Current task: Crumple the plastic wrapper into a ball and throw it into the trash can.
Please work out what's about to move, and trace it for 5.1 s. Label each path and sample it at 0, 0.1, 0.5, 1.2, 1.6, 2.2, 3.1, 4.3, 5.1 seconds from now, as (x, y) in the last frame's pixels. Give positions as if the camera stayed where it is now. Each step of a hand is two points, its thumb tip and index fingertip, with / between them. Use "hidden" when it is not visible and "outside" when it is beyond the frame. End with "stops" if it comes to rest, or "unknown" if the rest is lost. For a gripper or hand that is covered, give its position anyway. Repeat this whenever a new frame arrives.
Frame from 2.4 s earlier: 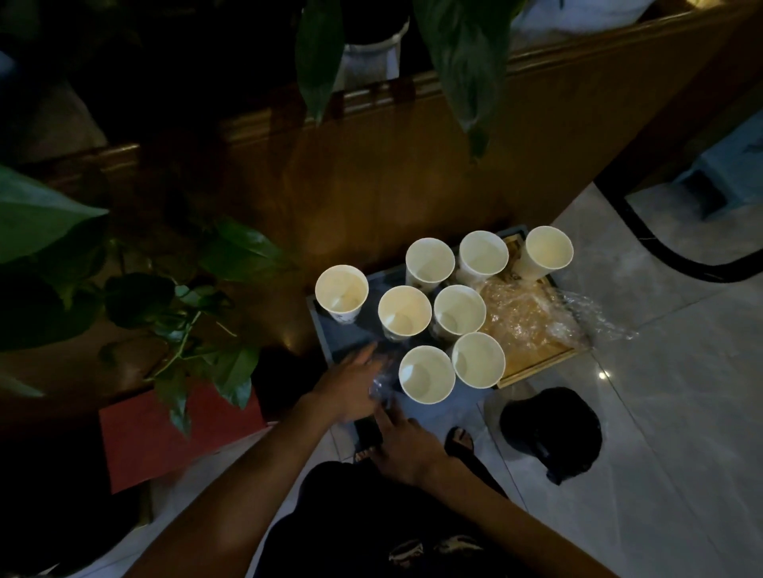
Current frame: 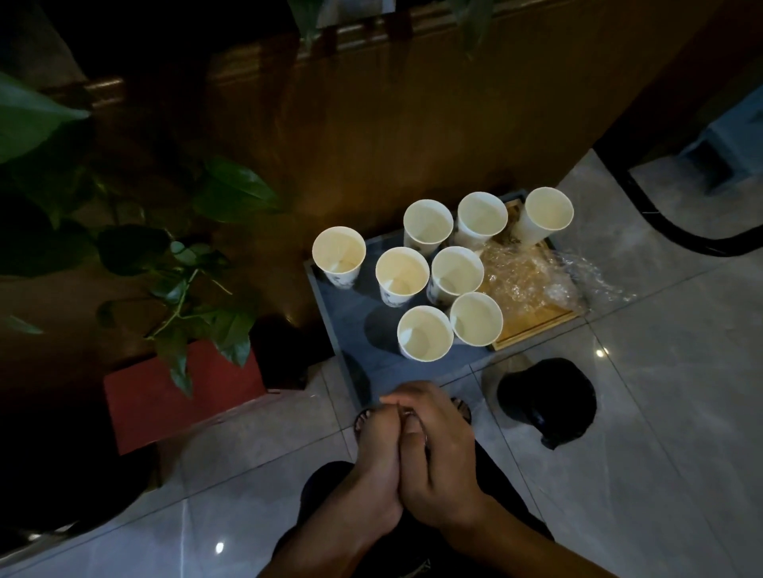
small clear plastic wrapper: hidden hidden (524, 450) (703, 485) (661, 475) (573, 442) (561, 427) (542, 397) (542, 397)
right hand: (417, 414)/(393, 397) (435, 421)/(410, 401) (542, 438)/(524, 407) outside (711, 475)/(730, 468) (611, 428)/(611, 422) (585, 417)/(584, 424) (601, 453)/(604, 443) (669, 530)/(661, 492)

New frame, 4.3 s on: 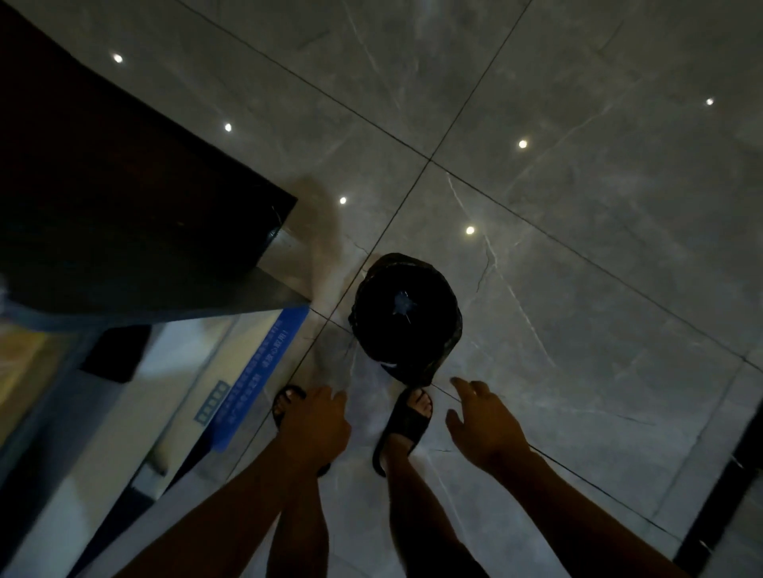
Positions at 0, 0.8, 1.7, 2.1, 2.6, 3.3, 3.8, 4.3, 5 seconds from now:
left hand: (344, 418)/(339, 403) outside outside outside unknown
right hand: (446, 405)/(454, 375) outside/(483, 551) outside/(415, 550) outside/(44, 562) outside outside outside outside unknown

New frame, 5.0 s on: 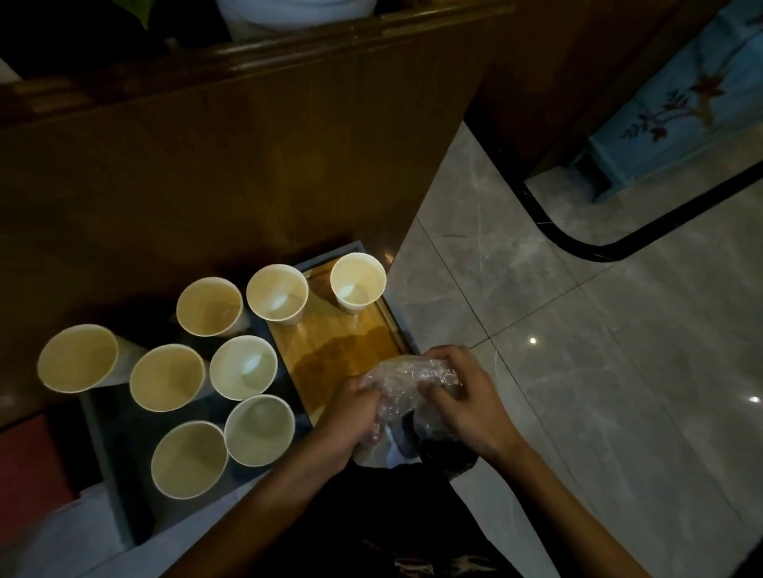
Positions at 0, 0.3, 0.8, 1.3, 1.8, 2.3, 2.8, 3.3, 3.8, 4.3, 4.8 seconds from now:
large clear plastic wrapper: (405, 393) (423, 391) (443, 370) (460, 395) (462, 406) (422, 427) (443, 433) (496, 451) (503, 494) (511, 497) (485, 480)
left hand: (381, 385)/(394, 382) (409, 382)/(418, 379) (448, 398)/(449, 379) (470, 396)/(455, 390) (460, 412)/(490, 411) (426, 413)/(456, 413) (432, 376)/(485, 422) (508, 465)/(505, 496) (552, 526)/(542, 478) (545, 502)/(548, 478) (510, 476)/(511, 470)
right hand: (421, 383)/(423, 355) (419, 373)/(438, 344) (435, 379)/(439, 341) (474, 362)/(464, 351) (488, 383)/(478, 366) (425, 429)/(420, 399) (434, 423)/(442, 416) (504, 431)/(507, 465) (542, 472)/(525, 458) (565, 476)/(528, 468) (516, 475)/(511, 470)

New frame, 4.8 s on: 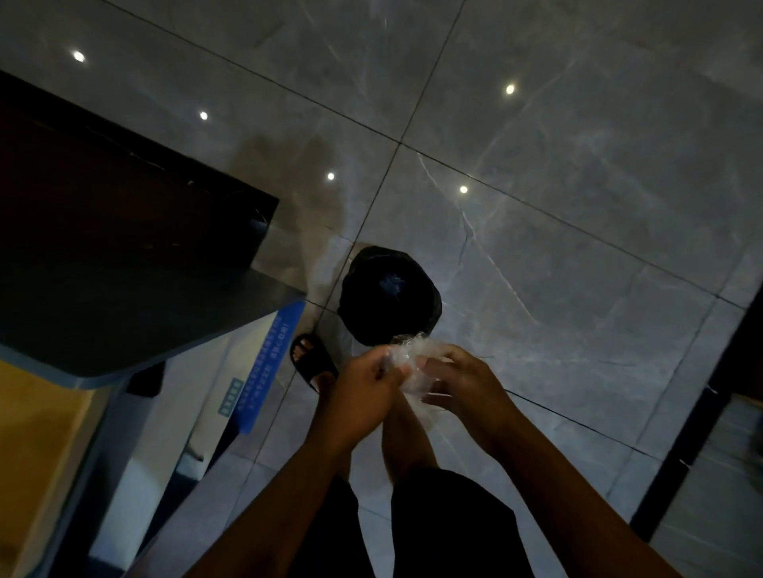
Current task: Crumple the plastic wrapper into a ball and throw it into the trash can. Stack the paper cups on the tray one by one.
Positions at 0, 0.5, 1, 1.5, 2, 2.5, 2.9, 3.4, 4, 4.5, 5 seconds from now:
large clear plastic wrapper: (415, 364) (422, 340) (413, 333) (388, 286) (388, 286) (388, 286) (388, 286) (388, 286) (388, 286) hidden hidden
left hand: (411, 369)/(416, 353) (380, 331)/(372, 322) (358, 333)/(348, 304) (352, 333)/(347, 307) (330, 347)/(325, 347) (287, 422)/(282, 418) (250, 500)/(256, 489) outside/(272, 569) outside outside outside
right hand: (419, 362)/(418, 352) (425, 329)/(434, 328) (405, 321)/(416, 310) (385, 317)/(394, 314) (418, 333)/(420, 343) (392, 368)/(393, 379) (395, 446)/(401, 438) (445, 479)/(444, 454) (347, 526)/(365, 494) outside outside

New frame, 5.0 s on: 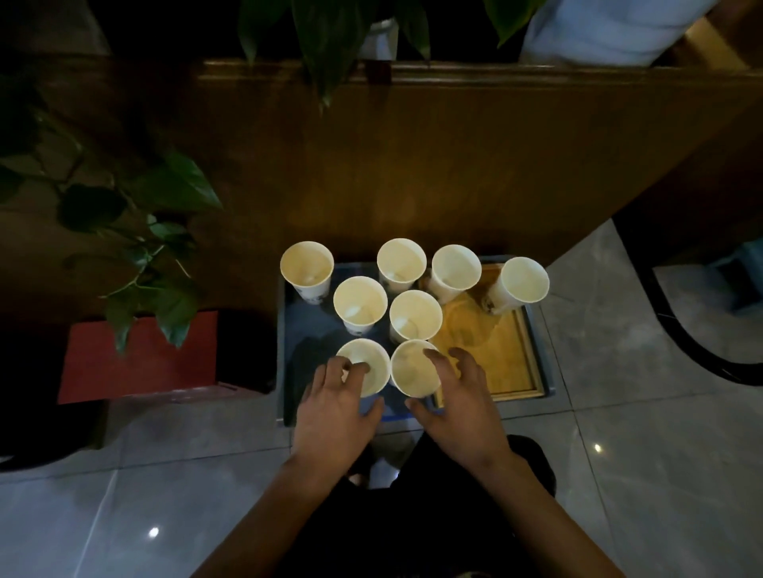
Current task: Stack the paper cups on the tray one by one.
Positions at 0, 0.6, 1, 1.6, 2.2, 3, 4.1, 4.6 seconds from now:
white printed paper cup: (362, 367) (365, 366) (363, 371) (351, 385) (361, 384) (367, 390) (379, 426) (379, 419)
white printed paper cup: (416, 368) (415, 368) (417, 375) (419, 383) (423, 386) (450, 382) (433, 397) (436, 392)
left hand: (378, 408)/(364, 373) (399, 396)/(372, 332) (379, 400)/(359, 336) (364, 415)/(341, 340) (379, 414)/(334, 340) (384, 417)/(353, 361) (409, 460)/(384, 381) (398, 455)/(379, 377)
right hand: (408, 402)/(428, 351) (395, 399)/(412, 341) (405, 405)/(418, 354) (406, 408)/(412, 362) (410, 413)/(418, 358) (497, 357)/(507, 332) (475, 359)/(469, 338) (473, 365)/(465, 337)

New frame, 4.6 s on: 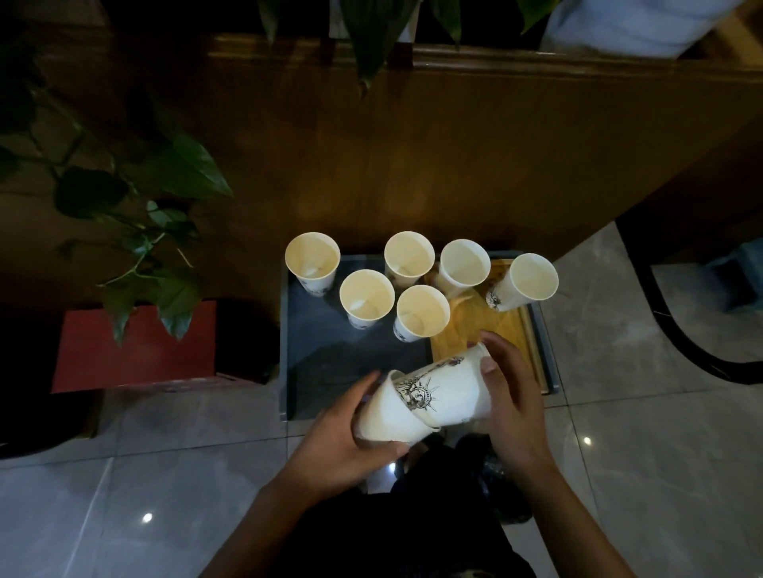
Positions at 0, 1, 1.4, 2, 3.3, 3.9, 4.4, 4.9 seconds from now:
white printed paper cup: (389, 415) (392, 422) (394, 428) (394, 425) (374, 382) (371, 375) stops
white printed paper cup: (447, 389) (433, 402) (430, 410) (419, 411) (379, 374) (375, 365) stops
left hand: (408, 452)/(388, 372) (415, 466)/(387, 386) (418, 470)/(391, 384) (427, 468)/(395, 382) (386, 399)/(366, 359) (385, 399)/(371, 372) (384, 398)/(374, 371) (387, 399)/(376, 367)
right hand: (486, 363)/(479, 333) (454, 377)/(434, 354) (443, 384)/(423, 368) (421, 387)/(406, 370) (350, 384)/(362, 351) (358, 379)/(367, 361) stops

